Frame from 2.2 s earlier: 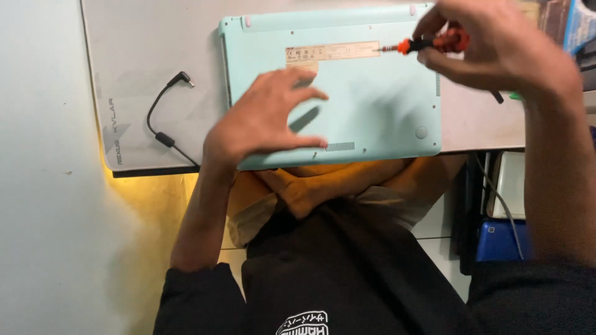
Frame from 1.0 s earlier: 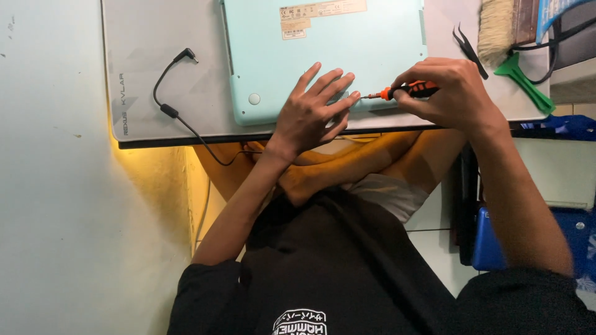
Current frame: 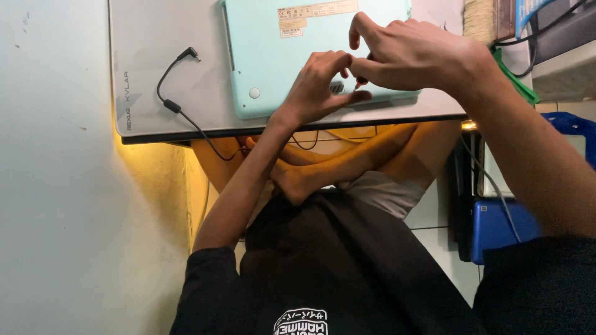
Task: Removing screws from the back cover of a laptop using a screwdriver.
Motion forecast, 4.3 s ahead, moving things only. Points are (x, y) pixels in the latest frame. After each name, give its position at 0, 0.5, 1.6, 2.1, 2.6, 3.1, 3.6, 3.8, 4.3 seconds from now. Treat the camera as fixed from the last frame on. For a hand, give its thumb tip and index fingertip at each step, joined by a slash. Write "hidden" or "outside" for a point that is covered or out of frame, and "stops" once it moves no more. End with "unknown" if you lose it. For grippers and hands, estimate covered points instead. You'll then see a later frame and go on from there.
orange and black screwdriver: (362, 77) (358, 67) (373, 70) (367, 83) (367, 71) (369, 62) (365, 59) (368, 63) (363, 64)
left hand: (368, 96)/(354, 76) (355, 81)/(363, 72) (370, 90)/(372, 80) (365, 86)/(368, 87) (365, 88)/(370, 73) (361, 84)/(367, 68) (360, 74)/(369, 60) (363, 85)/(360, 78) (346, 72)/(356, 68)
right hand: (355, 61)/(367, 40) (360, 61)/(374, 43) (351, 64)/(382, 67) (365, 58)/(377, 52) (353, 55)/(405, 77) (349, 65)/(392, 63) (357, 56)/(379, 49) (346, 64)/(385, 59) (354, 69)/(370, 54)

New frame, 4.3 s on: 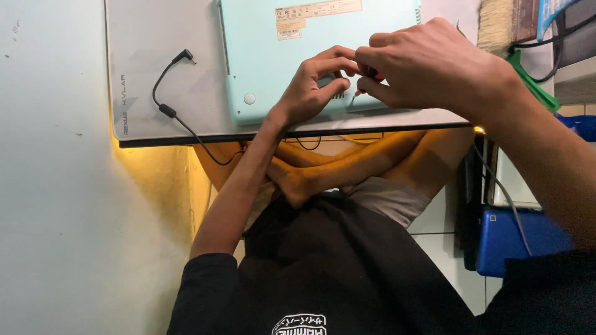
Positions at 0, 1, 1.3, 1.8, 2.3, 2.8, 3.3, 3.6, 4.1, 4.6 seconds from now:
orange and black screwdriver: (370, 74) (373, 72) (357, 84) (349, 84) (309, 86) (328, 80) (318, 79) (323, 77) (313, 80) (322, 90)
left hand: (350, 83)/(362, 78) (287, 80)/(289, 74) (304, 105)/(307, 102) (305, 106)/(308, 104) (323, 108)/(306, 82) (323, 102)/(320, 85) (319, 100)/(322, 82) (322, 100)/(324, 86) (318, 102)/(319, 97) (324, 109)/(317, 90)
right hand: (360, 80)/(378, 63) (366, 84)/(386, 64) (353, 92)/(359, 75) (340, 91)/(352, 73) (296, 66)/(330, 67) (296, 76)/(350, 74) (312, 89)/(321, 59) (297, 87)/(331, 63) (302, 78)/(315, 61) (299, 75)/(342, 71)

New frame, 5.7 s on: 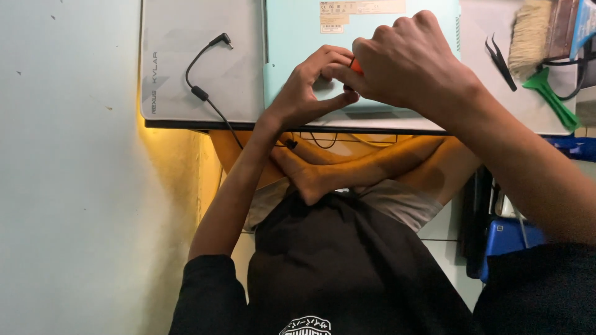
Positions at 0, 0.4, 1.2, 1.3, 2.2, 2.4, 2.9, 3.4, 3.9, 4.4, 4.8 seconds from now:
orange and black screwdriver: (355, 72) (362, 70) (356, 73) (357, 85) (354, 79) (356, 81) (347, 93) (355, 93) (352, 94) (494, 92) (510, 96)
left hand: (354, 97)/(357, 70) (358, 97)/(356, 82) (351, 92)/(356, 79) (356, 93)/(362, 74) (345, 96)/(352, 74) (328, 85)/(351, 64) (328, 86)/(342, 67) (329, 91)/(347, 64) (329, 90)/(347, 63) (378, 126)/(392, 96) (436, 125)/(449, 75)
right hand: (331, 69)/(381, 63) (334, 73)/(385, 67) (344, 79)/(370, 59) (342, 70)/(383, 64) (352, 88)/(366, 63) (352, 76)/(383, 65) (349, 86)/(351, 70) (369, 88)/(355, 79) (358, 88)/(368, 87) (489, 99)/(493, 85) (506, 98)/(509, 84)

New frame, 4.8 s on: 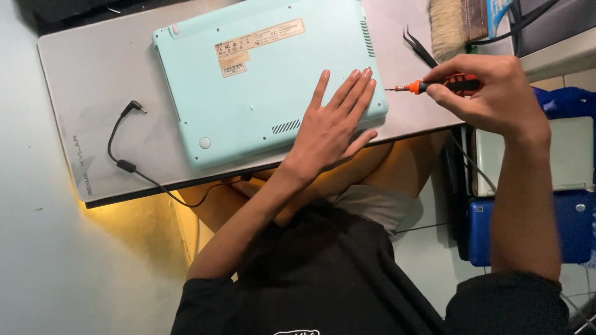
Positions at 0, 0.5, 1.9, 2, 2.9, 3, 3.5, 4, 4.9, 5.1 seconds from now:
orange and black screwdriver: (436, 87) (424, 76) (396, 61) (406, 53) (399, 59) (398, 59) (393, 59) (394, 64) (400, 66) (401, 61)
left hand: (376, 129)/(373, 79) (379, 123)/(377, 64) (394, 81)/(395, 57) (393, 74)/(394, 60) (370, 78)/(395, 48) (370, 77)/(396, 47) (386, 71)/(391, 67) (368, 66)/(388, 62) (361, 57)/(387, 47) (363, 55)/(389, 46)
right hand: (432, 90)/(432, 76) (420, 78)/(422, 64) (385, 34)/(439, 67) (380, 45)/(432, 52) (393, 65)/(423, 55) (390, 62)/(428, 55) (403, 63)/(381, 35) (396, 76)/(407, 47) (407, 72)/(409, 51) (404, 67)/(412, 53)

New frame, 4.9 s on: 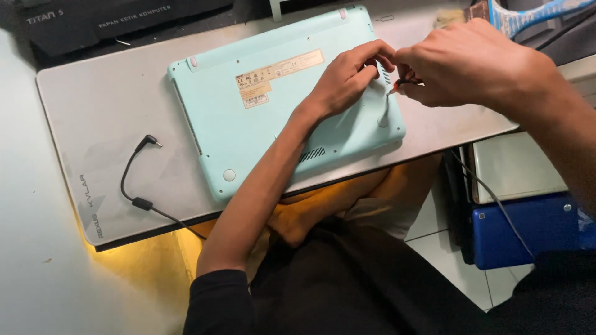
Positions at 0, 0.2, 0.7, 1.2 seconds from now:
orange and black screwdriver: (406, 80) (406, 74) (447, 73) (431, 85)
left hand: (370, 73)/(395, 63) (371, 71)/(396, 62) (312, 149)/(300, 109) (253, 211)/(221, 193)
right hand: (414, 86)/(414, 65) (410, 81)/(416, 67) (449, 61)/(450, 53) (436, 94)/(434, 75)

